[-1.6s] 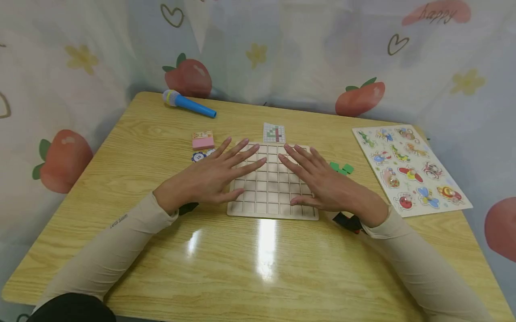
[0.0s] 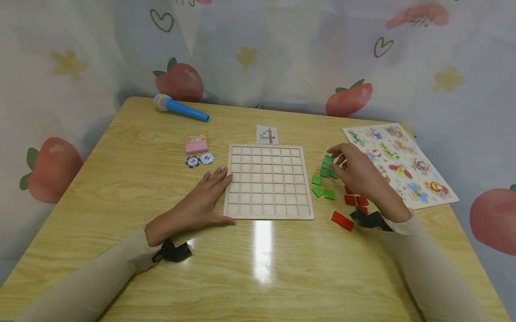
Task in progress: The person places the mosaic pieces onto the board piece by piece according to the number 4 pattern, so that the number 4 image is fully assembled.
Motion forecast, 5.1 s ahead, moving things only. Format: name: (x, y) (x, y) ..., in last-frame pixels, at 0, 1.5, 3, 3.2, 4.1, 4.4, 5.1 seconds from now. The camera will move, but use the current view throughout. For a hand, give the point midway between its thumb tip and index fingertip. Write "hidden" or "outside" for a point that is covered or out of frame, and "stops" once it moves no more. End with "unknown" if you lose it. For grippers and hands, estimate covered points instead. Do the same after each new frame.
dark green square tile: (328, 160) (275, 151) stops
light green square tile: (317, 180) (317, 180) (273, 162) (268, 161) stops
right hand: (330, 160) (325, 177) (275, 164) (269, 162) (267, 162) (267, 163) (328, 166)

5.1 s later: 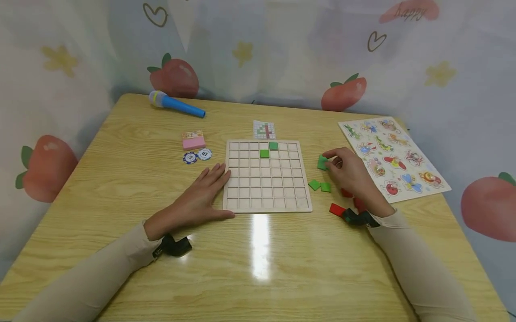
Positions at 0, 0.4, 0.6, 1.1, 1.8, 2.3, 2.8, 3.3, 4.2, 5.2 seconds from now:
dark green square tile: (322, 165) (321, 166) (321, 166) (284, 163) (254, 162) stops
light green square tile: (326, 187) (326, 187) (326, 187) (326, 187) (326, 187) (326, 187) (326, 187) (324, 187) (245, 173) (244, 171)
right hand: (326, 160) (324, 167) (324, 167) (287, 165) (256, 164) (266, 160) (320, 184) (317, 188) (248, 176) (339, 165)

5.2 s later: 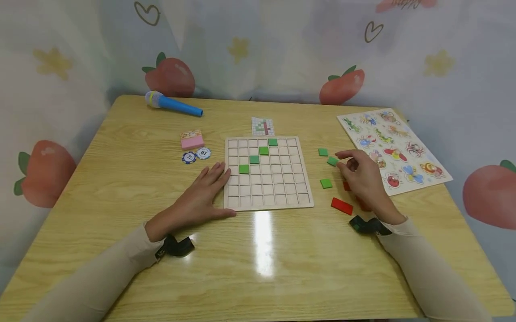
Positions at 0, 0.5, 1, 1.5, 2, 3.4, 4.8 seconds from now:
dark green square tile: (333, 161) (332, 164) (285, 175) (243, 178) stops
light green square tile: (326, 183) (326, 183) (326, 183) (326, 183) (326, 183) (274, 179) (255, 178)
right hand: (339, 159) (335, 164) (290, 177) (247, 184) (259, 178) (277, 181) (330, 148)

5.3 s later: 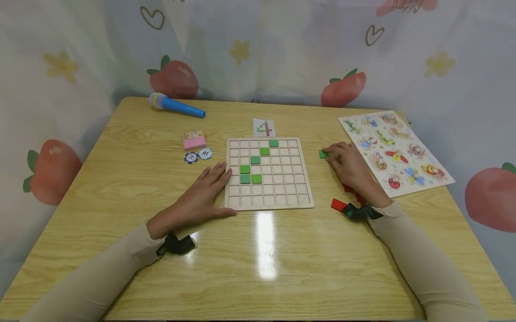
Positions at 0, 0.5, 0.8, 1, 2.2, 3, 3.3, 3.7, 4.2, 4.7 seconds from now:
dark green square tile: (323, 154) (309, 161) (276, 175) (267, 178) stops
red square tile: (347, 177) (347, 177) (347, 177) (347, 177) (347, 177) (328, 157) (286, 152) (273, 151) stops
right hand: (328, 154) (312, 162) (281, 178) (272, 182) (353, 176) (333, 160) (291, 155) (277, 155) (329, 157) (359, 189)

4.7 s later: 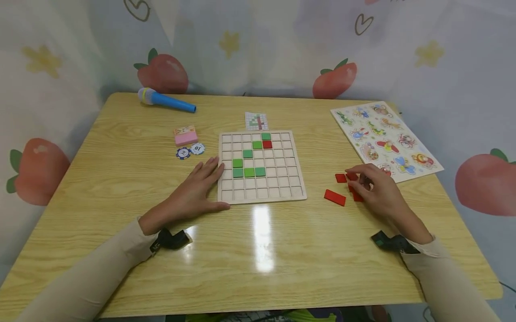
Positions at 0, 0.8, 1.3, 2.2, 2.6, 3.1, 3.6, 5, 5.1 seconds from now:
red square tile: (340, 200) (340, 200) (338, 190) (266, 152) stops
red square tile: (330, 195) (330, 195) (330, 195) (330, 195) (330, 195) (330, 195) (294, 167) (269, 161) (269, 161)
right hand: (352, 179) (343, 196) (340, 194) (274, 157) (322, 182) (334, 198) (299, 170) (357, 176) (357, 176)

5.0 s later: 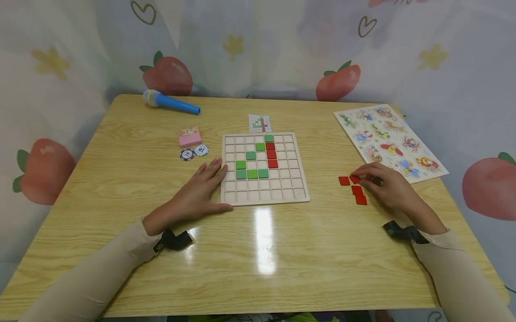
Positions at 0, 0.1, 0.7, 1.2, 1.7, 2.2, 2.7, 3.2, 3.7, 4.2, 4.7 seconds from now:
red square tile: (355, 179) (355, 179) (290, 172) (273, 173) stops
red square tile: (344, 181) (344, 181) (344, 181) (344, 181) (344, 181) (343, 180) (288, 181) (274, 183) stops
right hand: (360, 179) (360, 179) (298, 175) (279, 179) (339, 170) (345, 184) (295, 188) (279, 191) (286, 183) (363, 188) (360, 192)

